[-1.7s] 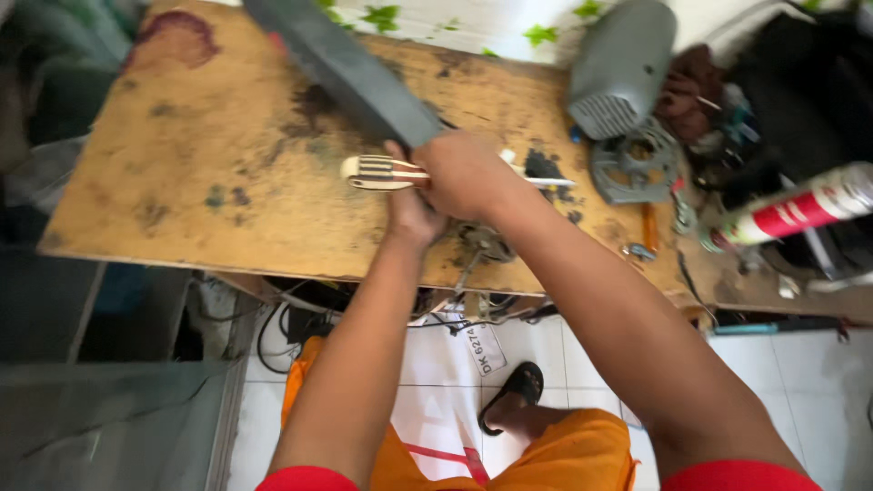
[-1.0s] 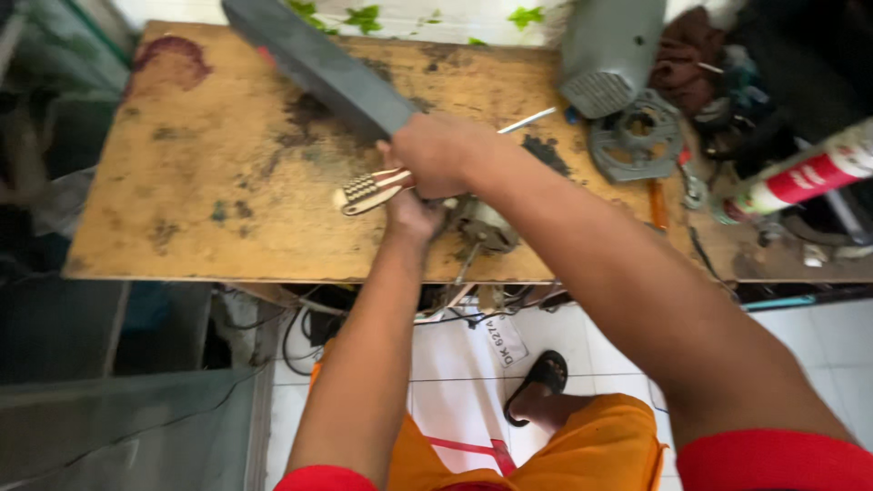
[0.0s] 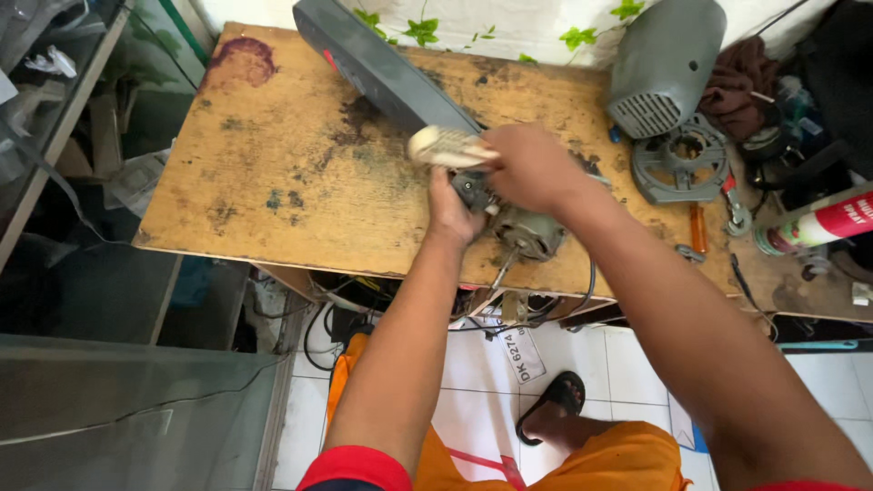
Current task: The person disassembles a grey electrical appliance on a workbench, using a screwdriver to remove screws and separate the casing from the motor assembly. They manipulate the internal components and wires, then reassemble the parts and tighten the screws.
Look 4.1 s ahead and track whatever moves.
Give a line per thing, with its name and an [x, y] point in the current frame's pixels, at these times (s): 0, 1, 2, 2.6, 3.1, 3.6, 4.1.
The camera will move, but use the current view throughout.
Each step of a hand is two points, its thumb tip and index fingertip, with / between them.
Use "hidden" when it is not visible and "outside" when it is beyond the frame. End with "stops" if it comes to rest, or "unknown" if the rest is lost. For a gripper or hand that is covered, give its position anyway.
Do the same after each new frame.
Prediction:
screwdriver with stars-and-stripes handle: [471, 153] [740, 219] [802, 222] [582, 90] [547, 85] stops
grey fan arm with attached motor: [420, 112] [431, 121] [429, 128] [439, 120] stops
left hand: [447, 152]/[476, 151] [426, 156]/[463, 152] [427, 155]/[474, 148] stops
right hand: [492, 183]/[491, 170] [744, 244]/[740, 242] [866, 161]/outside [534, 64]/[554, 98] [498, 75]/[519, 95] [506, 75]/[518, 112] [507, 90]/[508, 105]

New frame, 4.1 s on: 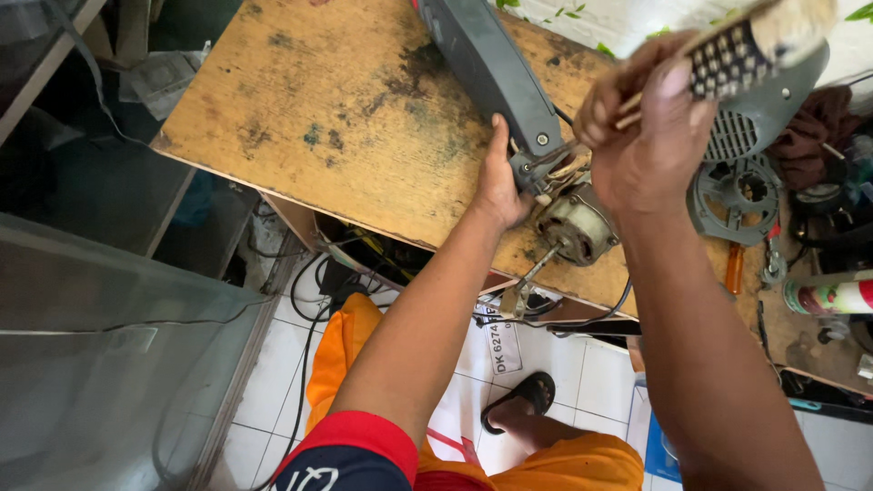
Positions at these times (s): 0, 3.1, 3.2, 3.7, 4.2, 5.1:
screwdriver with stars-and-stripes handle: [703, 75] [641, 81] [646, 76] [651, 86] [655, 95] [706, 286]
right hand: [655, 72]/[636, 91] [688, 11]/outside outside unknown

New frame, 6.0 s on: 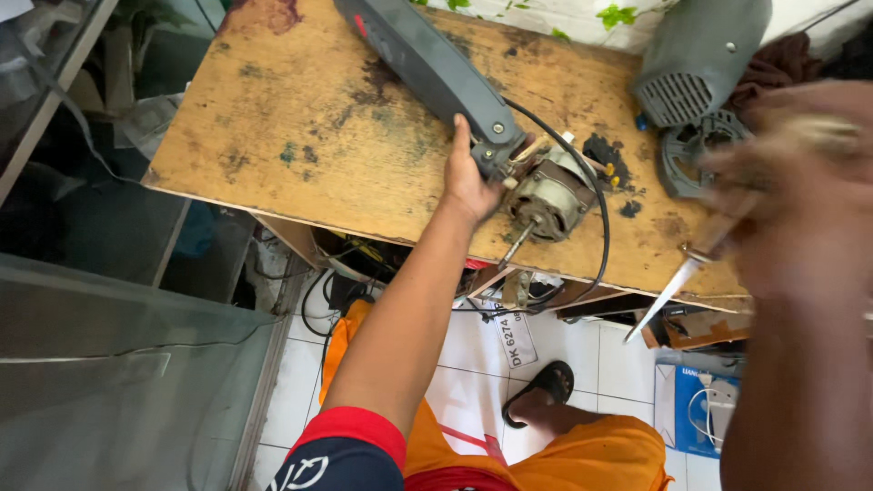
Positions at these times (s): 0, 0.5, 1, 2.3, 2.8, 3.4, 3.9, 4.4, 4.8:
screwdriver with stars-and-stripes handle: [716, 235] hidden hidden [529, 39] [529, 38] [528, 37] [548, 41] [539, 32] [539, 41]
right hand: [734, 156]/[756, 129] [490, 158]/[497, 158] [488, 146]/[483, 136] outside unknown

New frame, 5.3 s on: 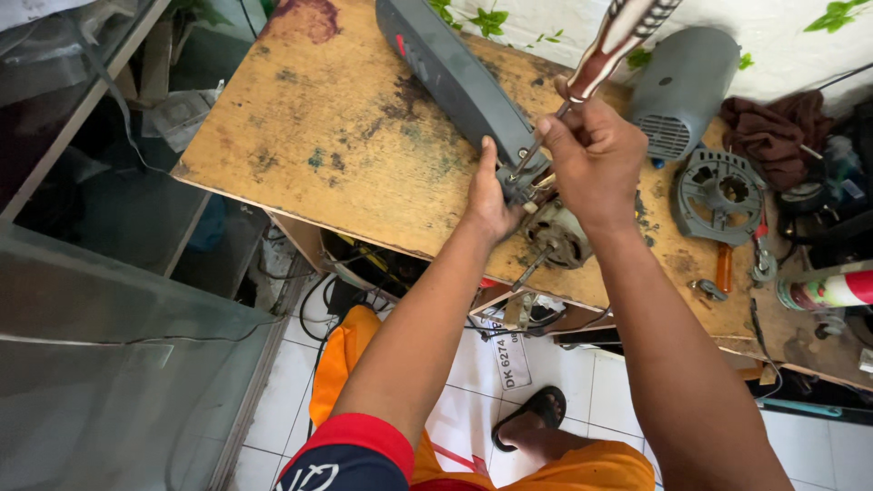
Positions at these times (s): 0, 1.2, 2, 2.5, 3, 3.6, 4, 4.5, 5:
screwdriver with stars-and-stripes handle: [591, 74] [589, 69] [607, 71] [590, 63] [574, 68] [552, 75] [488, 157] stops
right hand: [546, 122]/[551, 119] [532, 133]/[553, 152] [536, 143]/[548, 113] [529, 140]/[537, 127] [531, 144]/[522, 124] [551, 152]/[542, 153] [508, 179]/[529, 189] [520, 183]/[523, 181] [520, 188]/[524, 180]

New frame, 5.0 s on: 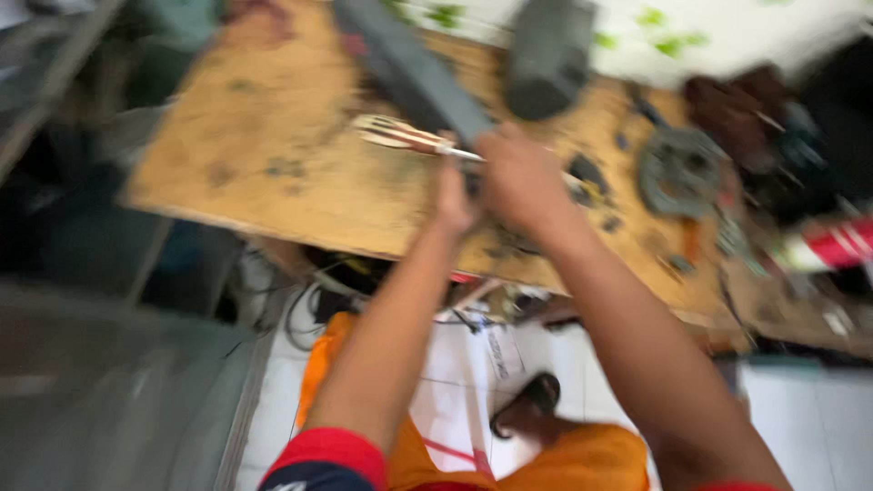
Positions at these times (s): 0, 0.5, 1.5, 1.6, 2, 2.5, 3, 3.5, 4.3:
screwdriver with stars-and-stripes handle: [443, 147] [683, 217] [665, 210] [650, 214] [622, 214] [602, 195] [605, 205] stops
grey fan arm with attached motor: [434, 98] [459, 104] [453, 101] [446, 101] [444, 98] [442, 102] [444, 103] [441, 105] [462, 103]
left hand: [457, 129]/[483, 146] [449, 141]/[479, 142] [448, 135]/[481, 139] [448, 134]/[481, 138] [447, 133]/[484, 140] [469, 132]/[496, 141] [475, 135]/[497, 143] [474, 132]/[499, 142] [505, 147]/[485, 160]
right hand: [484, 177]/[487, 168] [687, 258]/[698, 250] [686, 250]/[689, 243] [675, 255]/[675, 247] [643, 263]/[639, 254] [586, 249]/[605, 225] [530, 267]/[579, 197] [533, 252]/[573, 191] [527, 251]/[576, 198]

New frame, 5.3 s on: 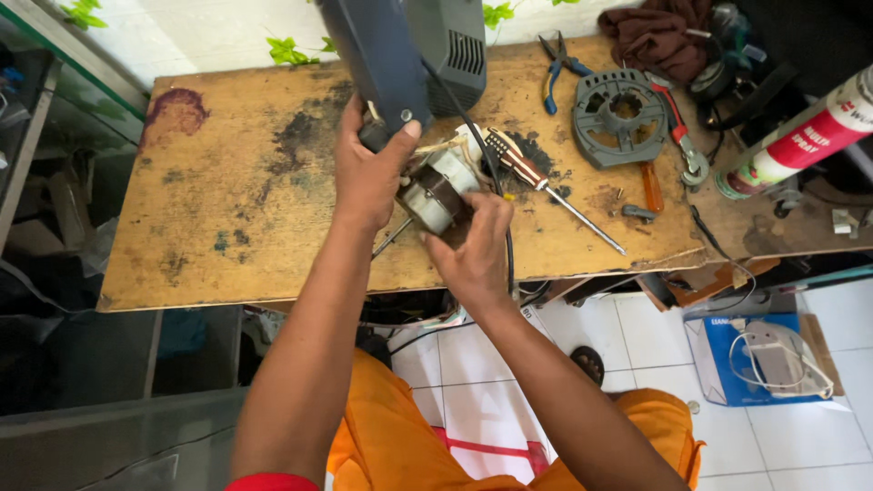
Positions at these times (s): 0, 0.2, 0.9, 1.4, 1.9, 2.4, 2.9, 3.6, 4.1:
screwdriver with stars-and-stripes handle: [540, 183] [540, 183] [540, 183] [539, 179] [571, 124] [544, 55] [557, 52] [551, 48] [546, 42]
grey fan arm with attached motor: [390, 75] [419, 82] [439, 86] [433, 93] [473, 81] [464, 79] stops
left hand: [420, 127]/[370, 92] [442, 151]/[386, 100] [455, 175]/[414, 108] [443, 184]/[407, 120] [450, 186]/[427, 121] stops
right hand: [427, 242]/[468, 205] [433, 245]/[475, 209] [516, 268]/[518, 251] [556, 220]/[570, 197] [571, 171]/[584, 167] [518, 101]/[536, 97] [514, 106]/[535, 98] [506, 107]/[513, 111] [507, 115]/[532, 129]

